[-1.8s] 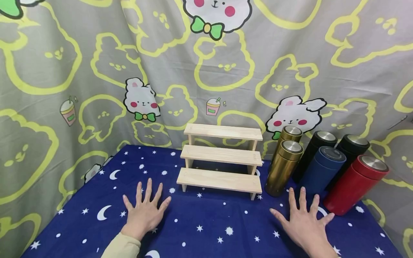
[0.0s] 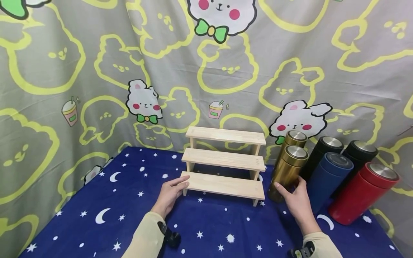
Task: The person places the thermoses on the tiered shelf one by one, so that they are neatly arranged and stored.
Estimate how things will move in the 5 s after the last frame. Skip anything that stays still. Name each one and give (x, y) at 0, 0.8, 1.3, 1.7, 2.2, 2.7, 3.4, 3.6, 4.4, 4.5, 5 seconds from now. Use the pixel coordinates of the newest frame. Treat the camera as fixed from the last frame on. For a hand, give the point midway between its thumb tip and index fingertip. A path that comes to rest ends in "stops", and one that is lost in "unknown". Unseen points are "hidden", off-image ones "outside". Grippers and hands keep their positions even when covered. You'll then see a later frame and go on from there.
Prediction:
gold thermos: (287, 174) (287, 173) (291, 163) (285, 155) (268, 149) (254, 143) (242, 137) (240, 133) (232, 121) (232, 119) (227, 110)
right hand: (290, 180) (289, 175) (293, 166) (285, 159) (269, 154) (255, 147) (243, 139) (241, 136) (233, 123) (233, 121) (227, 113)

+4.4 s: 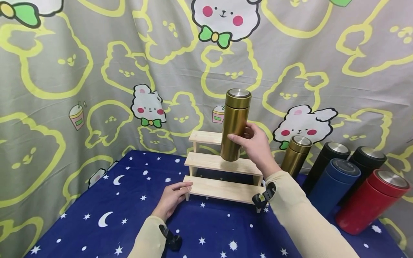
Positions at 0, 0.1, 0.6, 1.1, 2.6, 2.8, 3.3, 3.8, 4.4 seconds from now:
gold thermos: (235, 125) (235, 123) (230, 114) (227, 111) (221, 111) stops
right hand: (236, 127) (236, 125) (230, 117) (227, 114) (222, 113) (224, 113) (231, 122) (241, 133) (252, 150)

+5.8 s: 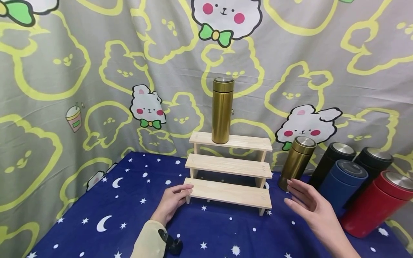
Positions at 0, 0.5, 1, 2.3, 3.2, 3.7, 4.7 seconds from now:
right hand: (290, 188) (300, 200) (326, 212) (342, 209) (342, 202) (338, 199) (335, 200)

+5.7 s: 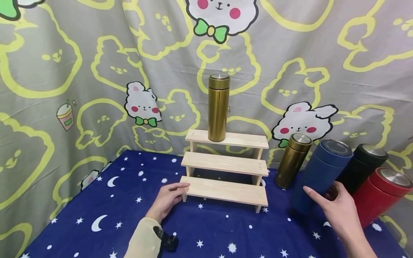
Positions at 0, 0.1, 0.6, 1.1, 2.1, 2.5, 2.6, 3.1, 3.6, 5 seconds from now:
blue thermos: (321, 176) (319, 174) (309, 166) (300, 160) (279, 153) (274, 149) (273, 148) (271, 141) (268, 134) (267, 117)
right hand: (321, 183) (319, 182) (308, 173) (299, 166) (280, 159) (276, 155) (274, 154) (272, 147) (266, 140) (267, 123)

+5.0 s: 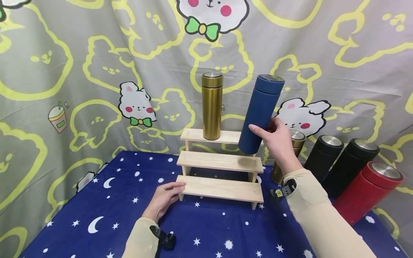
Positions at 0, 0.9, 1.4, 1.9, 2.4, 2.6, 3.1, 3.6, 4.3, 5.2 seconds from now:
blue thermos: (260, 115) (256, 107) (255, 105) (250, 107) stops
right hand: (260, 121) (255, 113) (253, 110) (250, 110) (253, 110) (257, 114) (262, 132) (274, 146) (286, 162) (302, 169)

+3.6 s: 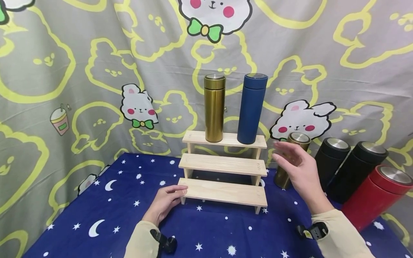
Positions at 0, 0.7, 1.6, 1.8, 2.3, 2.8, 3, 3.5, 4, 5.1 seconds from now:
right hand: (278, 149) (291, 165) (307, 172) (309, 170) (304, 164) (297, 165) (296, 162) (293, 161) (292, 161) (297, 160)

